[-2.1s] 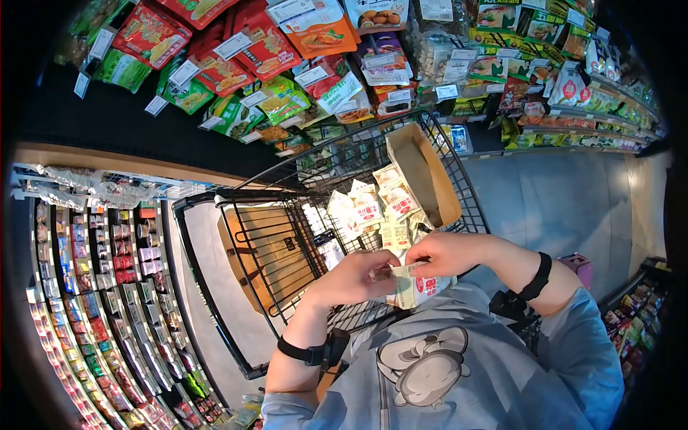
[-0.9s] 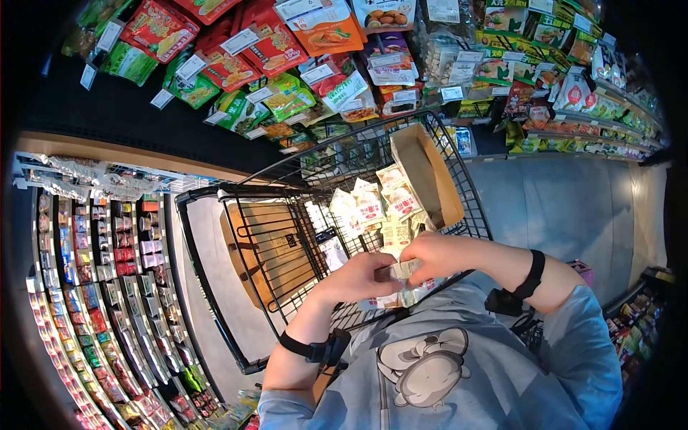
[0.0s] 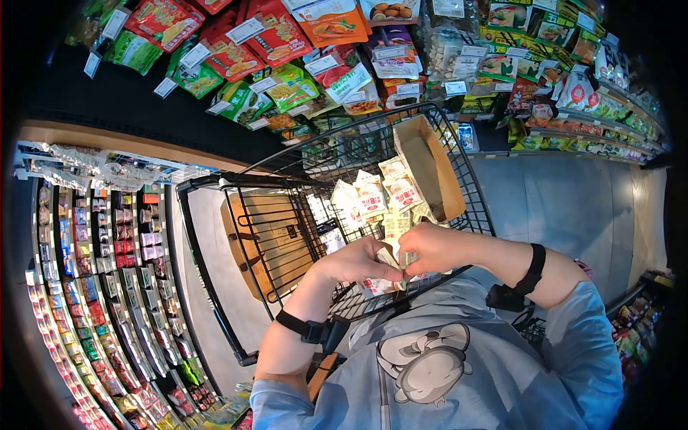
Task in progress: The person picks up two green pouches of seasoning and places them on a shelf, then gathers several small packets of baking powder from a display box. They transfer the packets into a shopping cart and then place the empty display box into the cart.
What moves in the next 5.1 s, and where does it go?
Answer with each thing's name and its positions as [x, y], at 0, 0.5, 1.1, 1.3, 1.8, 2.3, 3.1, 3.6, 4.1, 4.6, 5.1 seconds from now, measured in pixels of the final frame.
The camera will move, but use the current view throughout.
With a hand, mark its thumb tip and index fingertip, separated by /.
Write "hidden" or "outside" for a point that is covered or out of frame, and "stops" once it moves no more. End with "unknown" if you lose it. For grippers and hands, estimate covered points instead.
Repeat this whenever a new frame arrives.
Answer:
white and red baking powder packet: [413, 271] [434, 218] [386, 219] stops
white and red baking powder packet: [375, 283] [398, 252] [405, 256] [390, 271] [395, 278] [399, 286] [397, 280] [393, 269] [393, 277] [395, 273] [350, 237]
white and red baking powder packet: hidden hidden hidden hidden hidden [447, 280] [438, 274] hidden hidden hidden [433, 238]
left hand: [402, 278]/[402, 271] [388, 254]/[384, 230] [405, 253]/[412, 251] [403, 255]/[403, 256] [406, 253]/[405, 265] [403, 259]/[398, 273] [402, 251]/[398, 264] [403, 255]/[401, 257] [407, 276]/[400, 265] [406, 269]/[405, 261] [338, 222]/[345, 215]
right hand: [411, 284]/[416, 270] [422, 208]/[417, 207] [428, 229]/[415, 187] [416, 260]/[405, 244] [414, 268]/[427, 253] [422, 268]/[437, 262] [418, 260]/[422, 252] [415, 261]/[418, 257] [423, 266]/[428, 259] [419, 267]/[422, 262] [409, 224]/[407, 216]

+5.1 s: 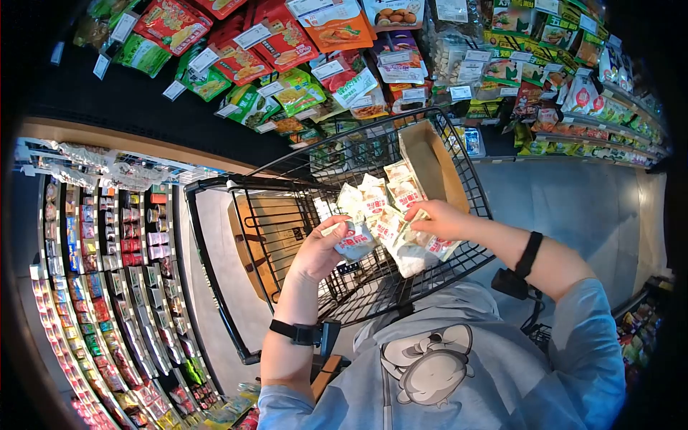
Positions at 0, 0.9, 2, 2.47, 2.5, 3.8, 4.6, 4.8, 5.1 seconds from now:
white and red baking powder packet: [354, 240] hidden [382, 224] stops
white and red baking powder packet: [435, 242] [415, 260] [431, 272] [417, 260] [417, 260] [425, 243] [419, 212] [434, 163] [419, 159]
white and red baking powder packet: [414, 239] [396, 265] [407, 272] [385, 272] [385, 272] [379, 247] [404, 233] [391, 221] [382, 225]
left hand: [341, 224]/[349, 218] [386, 266]/[391, 246] [407, 276]/[404, 270] [397, 256]/[396, 259] [396, 257]/[395, 260] [389, 255]/[395, 247] [413, 241]/[420, 231] [401, 227]/[406, 217] [392, 228]/[396, 222]
right hand: [412, 227]/[410, 220] [405, 257]/[403, 252] [418, 271]/[421, 259] [413, 261]/[415, 255] [413, 260]/[415, 255] [430, 239]/[422, 235] [432, 224]/[427, 210] [445, 167]/[443, 164] [426, 157]/[425, 154]

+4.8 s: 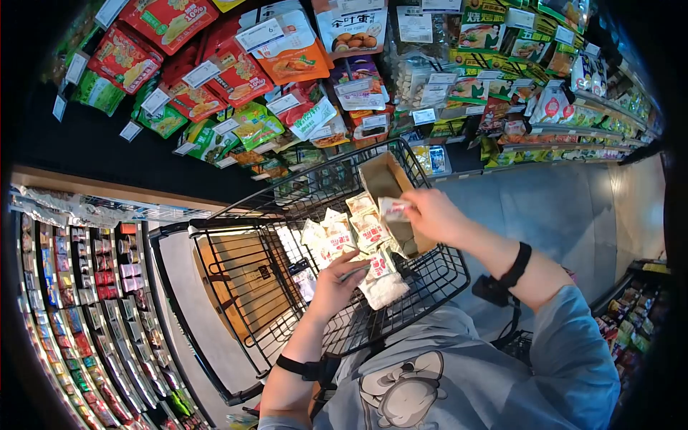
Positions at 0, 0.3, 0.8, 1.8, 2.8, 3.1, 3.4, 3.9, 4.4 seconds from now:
white and red baking powder packet: [394, 210] [381, 196] [369, 179] [379, 174] [368, 180] [365, 184] hidden hidden hidden
white and red baking powder packet: [353, 271] [343, 274] [329, 272] [402, 230] [379, 203] [372, 207] stops
left hand: [364, 273]/[368, 261] [356, 274]/[359, 266] [344, 275]/[347, 268] [400, 255]/[398, 246] [364, 252]/[362, 245] [381, 257]/[380, 248] [387, 254]/[386, 245] [396, 264]/[399, 241] [398, 264]/[399, 245]
right hand: [408, 209]/[405, 204] [389, 190]/[388, 188] [381, 174]/[380, 169] [406, 244]/[386, 220] [387, 183]/[378, 175] [377, 181]/[373, 174] [382, 188]/[381, 181] [381, 188]/[380, 180] [382, 194]/[382, 189]

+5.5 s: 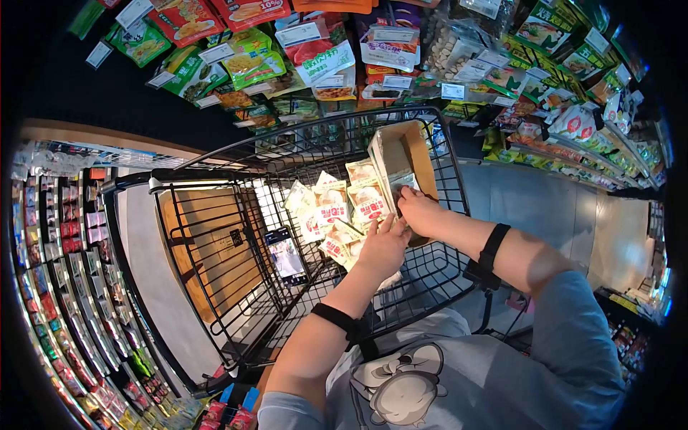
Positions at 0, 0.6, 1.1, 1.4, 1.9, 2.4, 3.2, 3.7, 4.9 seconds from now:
white and red baking powder packet: [340, 243] [339, 230] [356, 250] [391, 219] [427, 202] [413, 197] [397, 178] [395, 158] hidden
white and red baking powder packet: [403, 187] [405, 189] [432, 188] [432, 188] [432, 188] [432, 188] [408, 168] [409, 145] hidden
white and red baking powder packet: [373, 252] [373, 252] [373, 252] [373, 252] [373, 252] [373, 252] [385, 243] [392, 237] [401, 165]
left hand: [401, 253]/[407, 229] [335, 238]/[322, 222] [342, 252]/[335, 245] [380, 239]/[374, 219] [408, 226]/[400, 220] [374, 238]/[371, 233] [407, 236]/[389, 232] [399, 243]/[383, 238] [379, 203]/[377, 204]
right hand: [413, 222]/[406, 207] [406, 214]/[407, 201] [383, 247]/[377, 231] [406, 224]/[403, 215] [444, 213]/[443, 196] [419, 227]/[414, 204] [410, 199]/[405, 186] [404, 187]/[399, 171] [414, 180]/[417, 166]

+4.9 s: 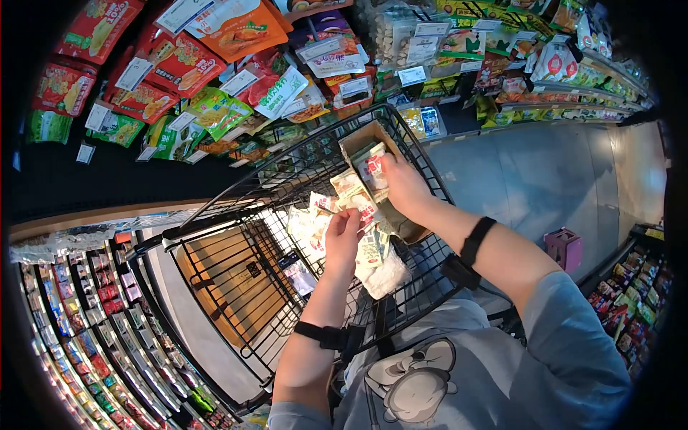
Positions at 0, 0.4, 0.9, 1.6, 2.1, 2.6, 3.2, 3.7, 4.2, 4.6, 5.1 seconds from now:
white and red baking powder packet: [371, 250] [371, 250] [366, 241] [377, 237] [367, 157] stops
white and red baking powder packet: hidden hidden hidden hidden hidden [329, 230] [332, 233] [351, 248] [338, 247] [361, 264] [379, 258]
left hand: [356, 212]/[357, 213] [346, 245]/[338, 242] [370, 242]/[350, 237] [375, 244]/[361, 225] [361, 229]/[357, 221] [372, 246]/[345, 244] [357, 268]/[349, 257] [329, 262]/[327, 241] [362, 264]/[354, 245] [368, 289]/[369, 255] [375, 289]/[374, 249]
right hand: [387, 180]/[386, 166] [396, 191]/[388, 177] [385, 188]/[382, 180] [393, 247]/[385, 231] [383, 174]/[380, 146] [389, 207]/[386, 199] [396, 247]/[402, 242] [383, 262]/[367, 248] [377, 286]/[363, 248] [382, 255]/[380, 244] [395, 244]/[394, 241]

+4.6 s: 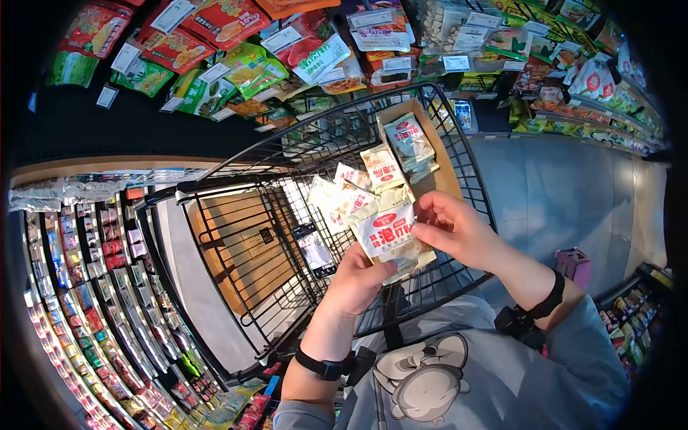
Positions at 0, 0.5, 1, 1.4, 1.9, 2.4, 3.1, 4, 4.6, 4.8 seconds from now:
white and red baking powder packet: [391, 238] [411, 234] [418, 232] [417, 230] [414, 230] [428, 226] [419, 218] [440, 203] [428, 206] [414, 214]
left hand: [395, 266]/[400, 230] [403, 267]/[407, 225] [410, 260]/[416, 225] [408, 259]/[414, 223] [407, 257]/[414, 221] [428, 239]/[430, 222] [418, 236]/[411, 216] [403, 199]/[386, 179] [395, 208]/[386, 186] [395, 226]/[397, 188]
right hand: [416, 232]/[414, 220] [431, 221]/[429, 219] [439, 221]/[439, 219] [438, 219]/[435, 216] [435, 219]/[436, 217] [452, 227]/[449, 217] [443, 215]/[438, 207] [466, 216]/[461, 206] [458, 218]/[450, 206] [444, 215]/[438, 206]

